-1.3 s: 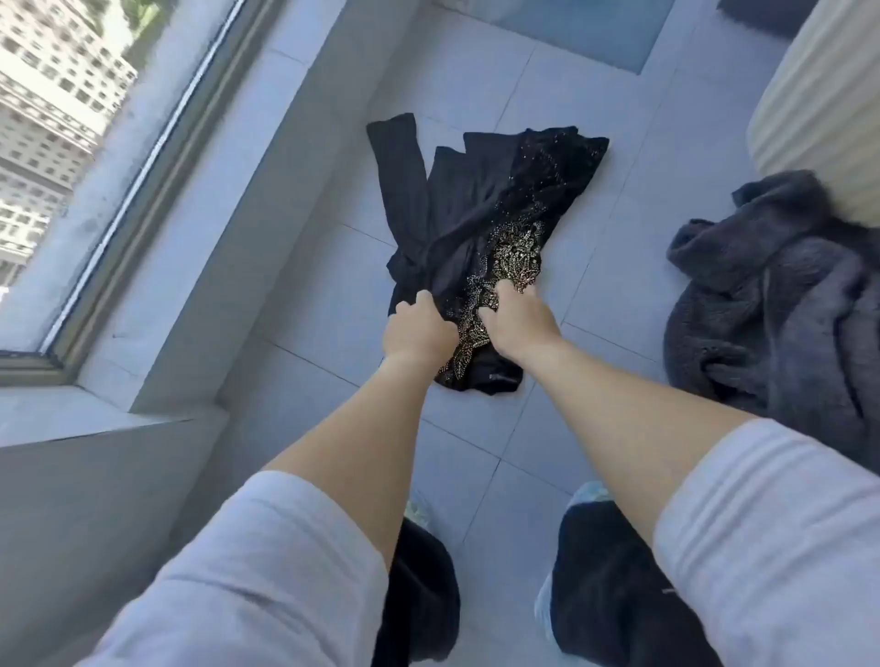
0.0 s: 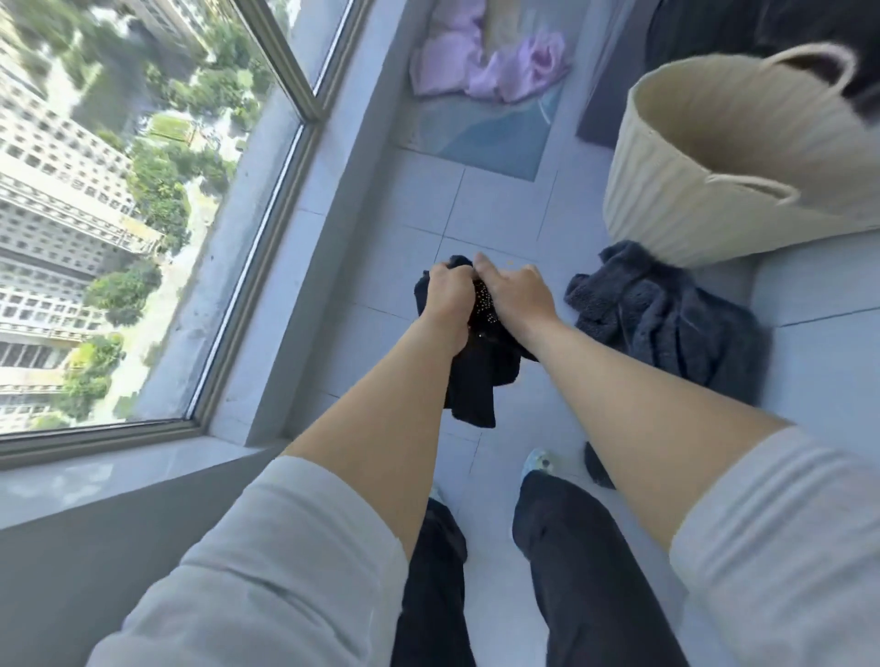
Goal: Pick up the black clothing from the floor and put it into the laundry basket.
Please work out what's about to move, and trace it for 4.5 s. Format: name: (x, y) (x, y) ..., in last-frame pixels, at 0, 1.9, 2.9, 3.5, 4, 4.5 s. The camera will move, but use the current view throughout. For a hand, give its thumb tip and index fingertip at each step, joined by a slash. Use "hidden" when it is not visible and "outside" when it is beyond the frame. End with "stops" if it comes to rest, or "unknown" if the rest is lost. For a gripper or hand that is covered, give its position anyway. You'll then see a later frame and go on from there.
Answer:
black clothing with gold sequins: (477, 337) outside (839, 35) (713, 180) (695, 207) (709, 199)
left hand: (474, 276)/(475, 272) outside (809, 28)/(800, 43) (701, 172)/(697, 156) (674, 212)/(681, 208) (767, 131)/(768, 134)
right hand: (482, 251)/(484, 303) outside (855, 43)/(879, 69) (725, 184)/(746, 215) (693, 215)/(702, 227) (777, 153)/(765, 153)

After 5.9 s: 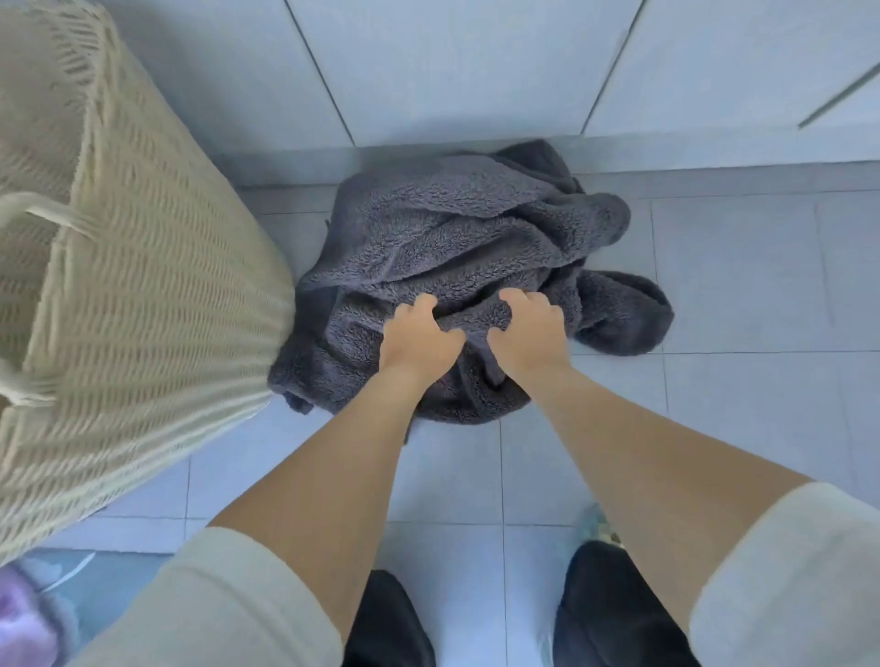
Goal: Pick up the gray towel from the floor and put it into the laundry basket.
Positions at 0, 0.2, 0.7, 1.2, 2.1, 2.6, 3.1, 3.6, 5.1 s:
gray fluffy towel: (454, 268) (458, 280) (471, 275) (505, 259) (522, 213) (516, 169) outside hidden (77, 280)
left hand: (456, 330)/(433, 300) (474, 342)/(441, 296) (458, 239)/(456, 231) (557, 265)/(505, 228) (519, 243)/(502, 161) (505, 66)/(475, 1) (580, 236)/outside unknown
right hand: (496, 330)/(505, 291) (479, 332)/(494, 292) (481, 284)/(522, 233) (591, 193)/(594, 173) (601, 156)/(628, 114) (459, 171)/(483, 77) unknown

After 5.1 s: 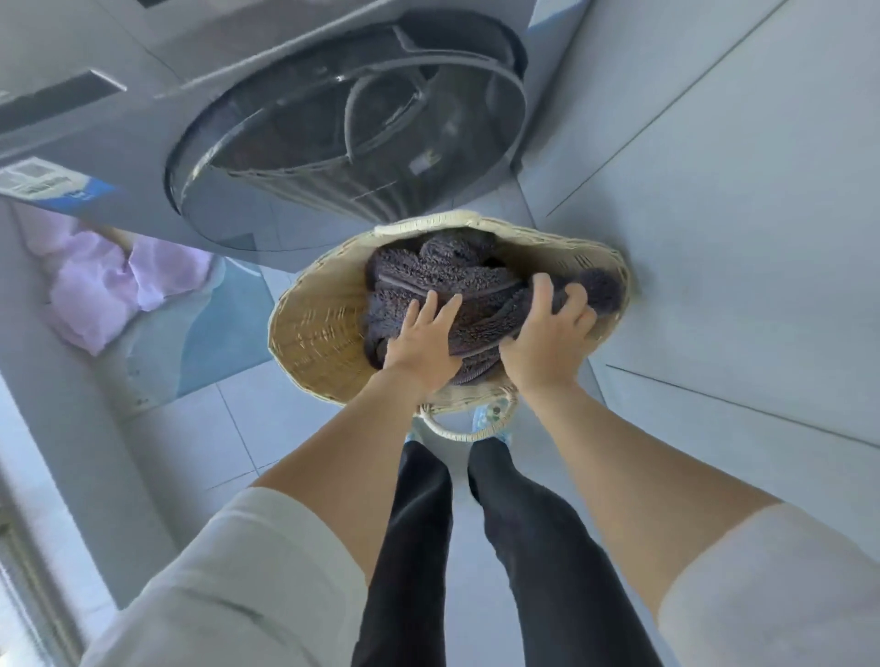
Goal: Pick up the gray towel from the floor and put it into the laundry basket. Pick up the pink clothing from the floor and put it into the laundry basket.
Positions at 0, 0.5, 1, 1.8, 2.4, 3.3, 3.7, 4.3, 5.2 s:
gray fluffy towel: (461, 303) (442, 292) (438, 296) (419, 313) stops
pink clothing: (103, 275) (103, 275) (103, 275) (103, 275) (103, 275) (103, 275) (103, 275) (103, 275) (81, 245)
left hand: (455, 357)/(457, 291) (455, 321)/(445, 283) (435, 339)/(415, 304) (395, 339)/(384, 319) outside outside outside (19, 322)/(16, 308) (76, 259)/(79, 250)
right hand: (511, 339)/(542, 280) (495, 313)/(466, 278) (466, 360)/(429, 312) (457, 335)/(446, 322) (12, 455)/(12, 451) outside outside (70, 296)/(73, 286) (93, 290)/(100, 281)

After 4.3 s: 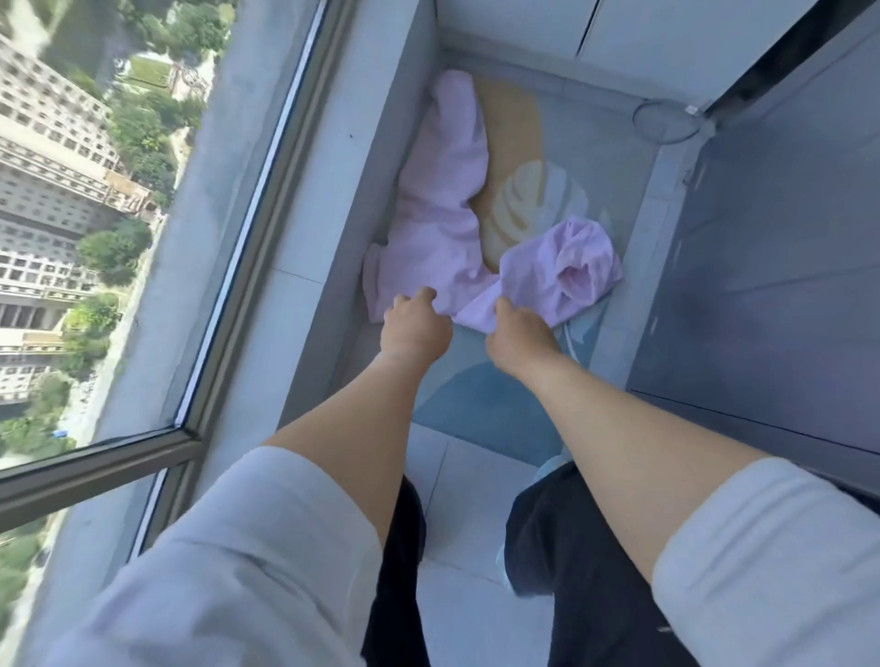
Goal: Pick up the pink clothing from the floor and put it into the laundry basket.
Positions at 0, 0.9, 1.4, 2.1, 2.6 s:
pink clothing: (461, 248) (480, 239) (548, 320) hidden hidden
left hand: (434, 318)/(428, 290) (475, 255)/(480, 245) (640, 268)/(623, 156) unknown
right hand: (507, 335)/(503, 317) (462, 293)/(467, 284) (611, 245)/(589, 278) unknown

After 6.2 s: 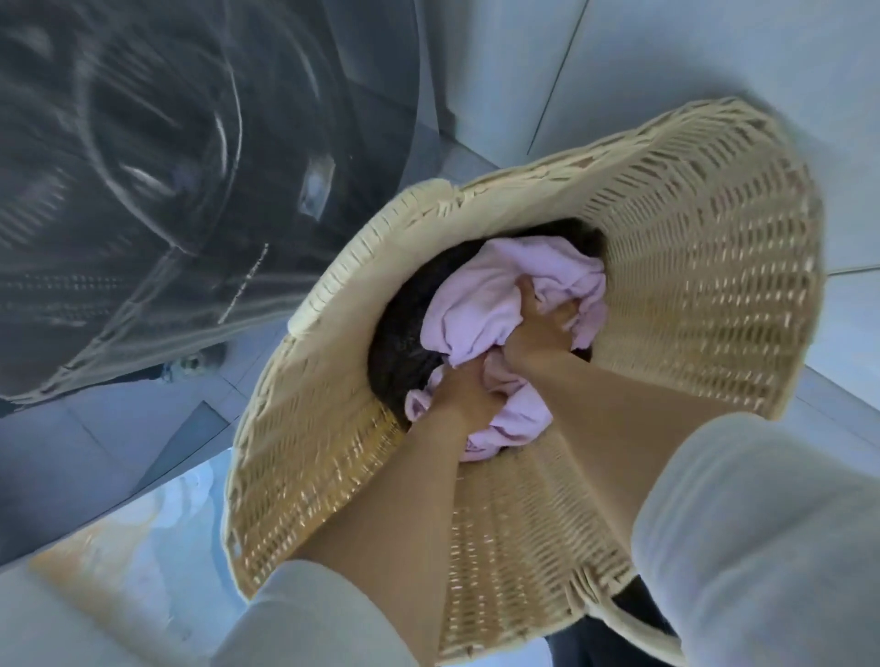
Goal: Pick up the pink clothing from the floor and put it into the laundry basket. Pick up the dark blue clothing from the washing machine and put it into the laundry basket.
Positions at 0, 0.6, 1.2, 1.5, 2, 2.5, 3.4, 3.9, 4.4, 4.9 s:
pink clothing: (502, 316) (436, 473) stops
left hand: (512, 388)/(493, 367) (378, 562)/(395, 505) unknown
right hand: (522, 331)/(526, 280) (510, 516)/(539, 420) unknown

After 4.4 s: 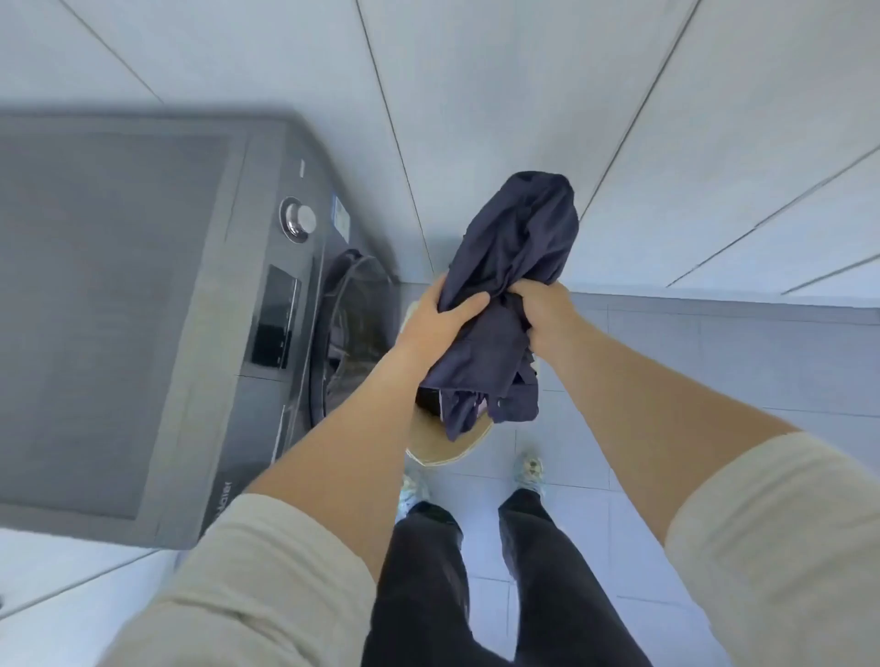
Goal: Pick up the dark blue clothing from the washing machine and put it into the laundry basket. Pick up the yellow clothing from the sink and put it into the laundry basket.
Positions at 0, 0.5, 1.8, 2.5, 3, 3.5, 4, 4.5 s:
dark blue clothing: (498, 296) (459, 346) (446, 332) hidden hidden hidden hidden hidden
left hand: (494, 298)/(475, 280) (449, 357)/(428, 341) (442, 357)/(435, 350) outside outside outside outside outside
right hand: (503, 292)/(502, 279) (453, 343)/(480, 351) (474, 347)/(477, 346) (201, 631)/(192, 611) outside outside outside outside

